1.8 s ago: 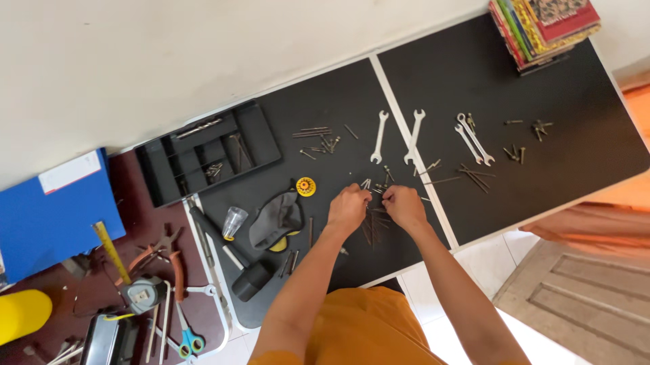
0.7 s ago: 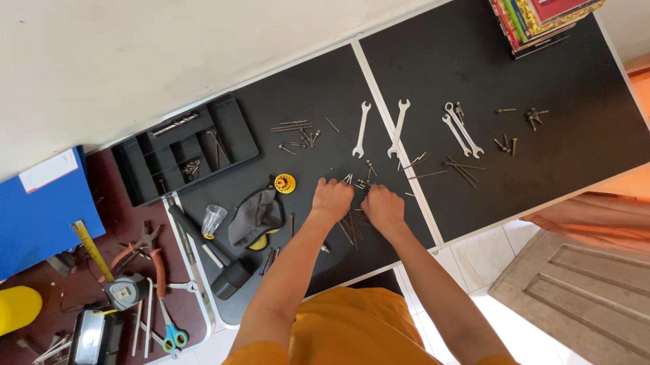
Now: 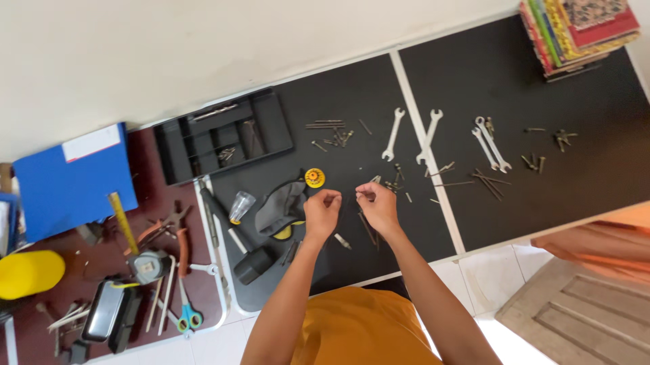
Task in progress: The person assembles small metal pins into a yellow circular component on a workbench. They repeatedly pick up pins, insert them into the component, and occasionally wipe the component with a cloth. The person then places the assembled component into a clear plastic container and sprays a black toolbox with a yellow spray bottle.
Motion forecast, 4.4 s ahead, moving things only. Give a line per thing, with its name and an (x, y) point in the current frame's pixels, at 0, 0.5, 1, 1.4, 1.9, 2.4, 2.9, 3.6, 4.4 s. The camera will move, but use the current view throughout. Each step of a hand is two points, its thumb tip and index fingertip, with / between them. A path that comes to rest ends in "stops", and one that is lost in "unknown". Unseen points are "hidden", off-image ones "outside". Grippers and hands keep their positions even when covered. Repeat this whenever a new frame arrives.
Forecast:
small metal bit: (336, 196) (309, 192) (303, 183) (304, 183) hidden hidden hidden hidden hidden
small metal bit: (356, 193) (328, 184) (320, 182) (315, 184) hidden hidden hidden hidden hidden
small metal bit: hidden hidden hidden hidden hidden hidden hidden (367, 189) (309, 195)
small metal bit: hidden hidden hidden hidden hidden hidden hidden (374, 194) (331, 184)
left hand: (338, 196)/(338, 194) (302, 191)/(303, 189) (299, 184)/(298, 183) (300, 186)/(300, 184) (309, 194)/(306, 191) (361, 202)/(360, 193) (371, 200)/(370, 191) (367, 189)/(363, 188) (306, 198)/(305, 195)
right hand: (359, 195)/(359, 191) (331, 183)/(331, 180) (323, 182)/(323, 179) (319, 184)/(318, 180) (328, 188)/(328, 181) (381, 192)/(382, 185) (383, 199)/(386, 196) (376, 196)/(379, 194) (334, 183)/(334, 180)

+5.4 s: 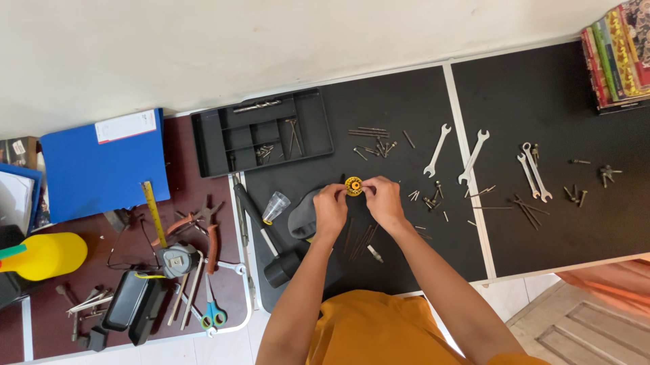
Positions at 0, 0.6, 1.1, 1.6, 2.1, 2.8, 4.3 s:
left hand: (344, 190)/(343, 188) (347, 193)/(346, 187) (370, 210)/(368, 203) (413, 230)/(414, 226) (425, 233)/(427, 226) (439, 230)/(434, 221) (352, 192)/(350, 191)
right hand: (365, 187)/(363, 182) (368, 189)/(364, 184) (413, 206)/(412, 199) (446, 233)/(446, 227) (474, 228)/(476, 221) (471, 227)/(478, 225) (387, 188)/(384, 181)

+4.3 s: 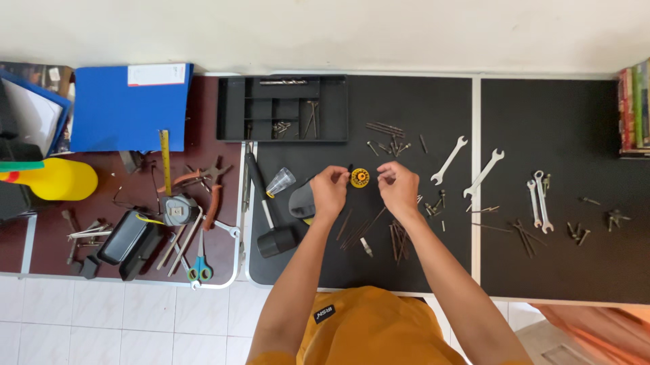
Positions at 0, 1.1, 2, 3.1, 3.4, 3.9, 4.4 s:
left hand: (346, 173)/(344, 172) (350, 174)/(351, 171) (348, 175)/(350, 172) (421, 212)/(421, 207) (426, 204)/(424, 195) (423, 203)/(415, 199) (422, 203)/(416, 200)
right hand: (382, 177)/(380, 169) (377, 176)/(375, 167) (376, 176)/(374, 161) (451, 214)/(455, 209) (444, 227)/(454, 222) (450, 228)/(455, 219) (444, 215)/(444, 207)

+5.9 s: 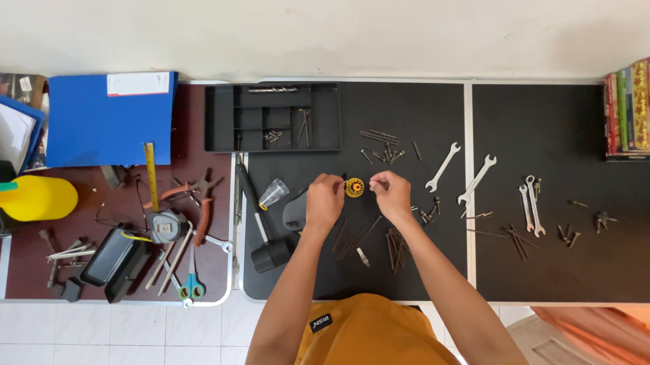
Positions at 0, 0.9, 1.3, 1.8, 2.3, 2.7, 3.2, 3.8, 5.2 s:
left hand: (341, 184)/(341, 181) (343, 188)/(342, 187) (348, 185)/(344, 187) (348, 184)/(345, 186) (348, 184)/(346, 185) (344, 184)/(345, 182) (345, 187)/(346, 183) (392, 211)/(392, 206) (408, 210)/(406, 206)
right hand: (373, 183)/(373, 180) (386, 184)/(383, 178) (384, 185)/(388, 180) (382, 188)/(384, 185) (378, 186)/(381, 184) (373, 182)/(375, 179) (367, 185)/(368, 178) (414, 201)/(413, 194) (419, 205)/(423, 202)

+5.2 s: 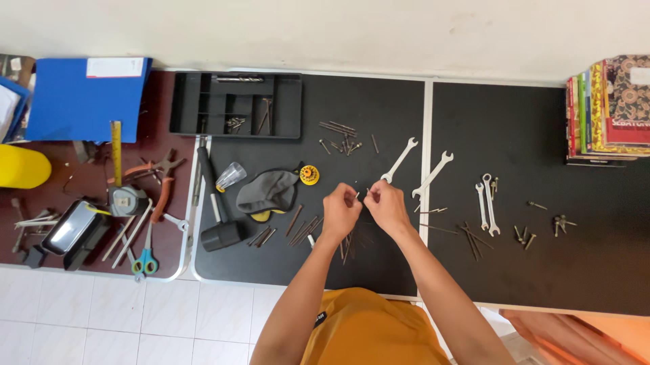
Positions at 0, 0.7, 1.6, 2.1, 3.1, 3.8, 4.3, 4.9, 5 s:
yellow round bit holder: (309, 174) (309, 174) (309, 174) (307, 178) (310, 178) (311, 177) (309, 177) (315, 187) (315, 187)
small metal bit: (357, 195) (296, 177) (298, 168) hidden hidden hidden hidden hidden hidden
small metal bit: (367, 193) (322, 172) (311, 169) (306, 169) hidden hidden hidden hidden hidden
left hand: (356, 199)/(353, 195) (295, 176)/(295, 176) (294, 167)/(297, 165) (296, 171)/(298, 168) (296, 172)/(301, 166) (297, 174)/(301, 172) (293, 178)/(294, 166) (309, 198)/(306, 177) (310, 197)/(305, 175)
right hand: (369, 195)/(373, 193) (328, 171)/(330, 170) (314, 166)/(311, 163) (313, 171)/(308, 169) (318, 182)/(310, 167) (307, 184)/(305, 167) (307, 186)/(308, 167) (317, 196)/(321, 184) (325, 199)/(326, 187)

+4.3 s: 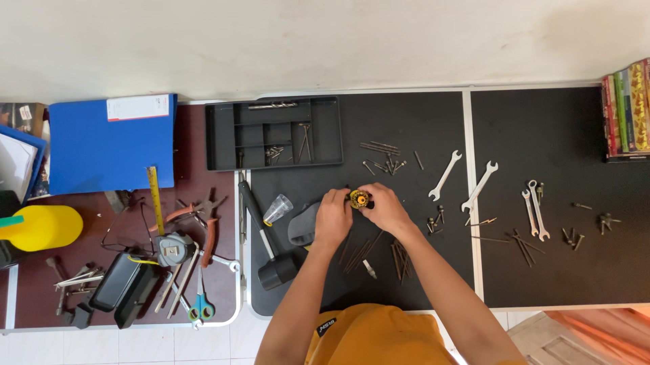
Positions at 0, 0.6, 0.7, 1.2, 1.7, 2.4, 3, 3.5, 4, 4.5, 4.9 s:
small metal bit: hidden hidden hidden hidden hidden hidden hidden hidden (451, 224) (417, 221) (383, 222)
small metal bit: hidden hidden hidden hidden hidden hidden hidden hidden hidden (422, 217) (401, 215)
left hand: (347, 202)/(348, 191) (362, 220)/(358, 199) (364, 219)/(358, 198) (364, 220)/(359, 201) (361, 217)/(353, 204) (428, 231)/(432, 226) (426, 233)/(423, 228) (440, 228)/(437, 225) (449, 225)/(446, 221) (412, 221)/(411, 218) (377, 225)/(376, 222)
right hand: (361, 209)/(359, 190) (367, 217)/(369, 203) (373, 218)/(372, 205) (377, 217)/(371, 198) (393, 219)/(394, 204) (442, 233)/(439, 223) (444, 234)/(442, 225) (461, 219)/(469, 218) (458, 218)/(460, 219) (427, 217)/(421, 208) (403, 215)/(402, 210)

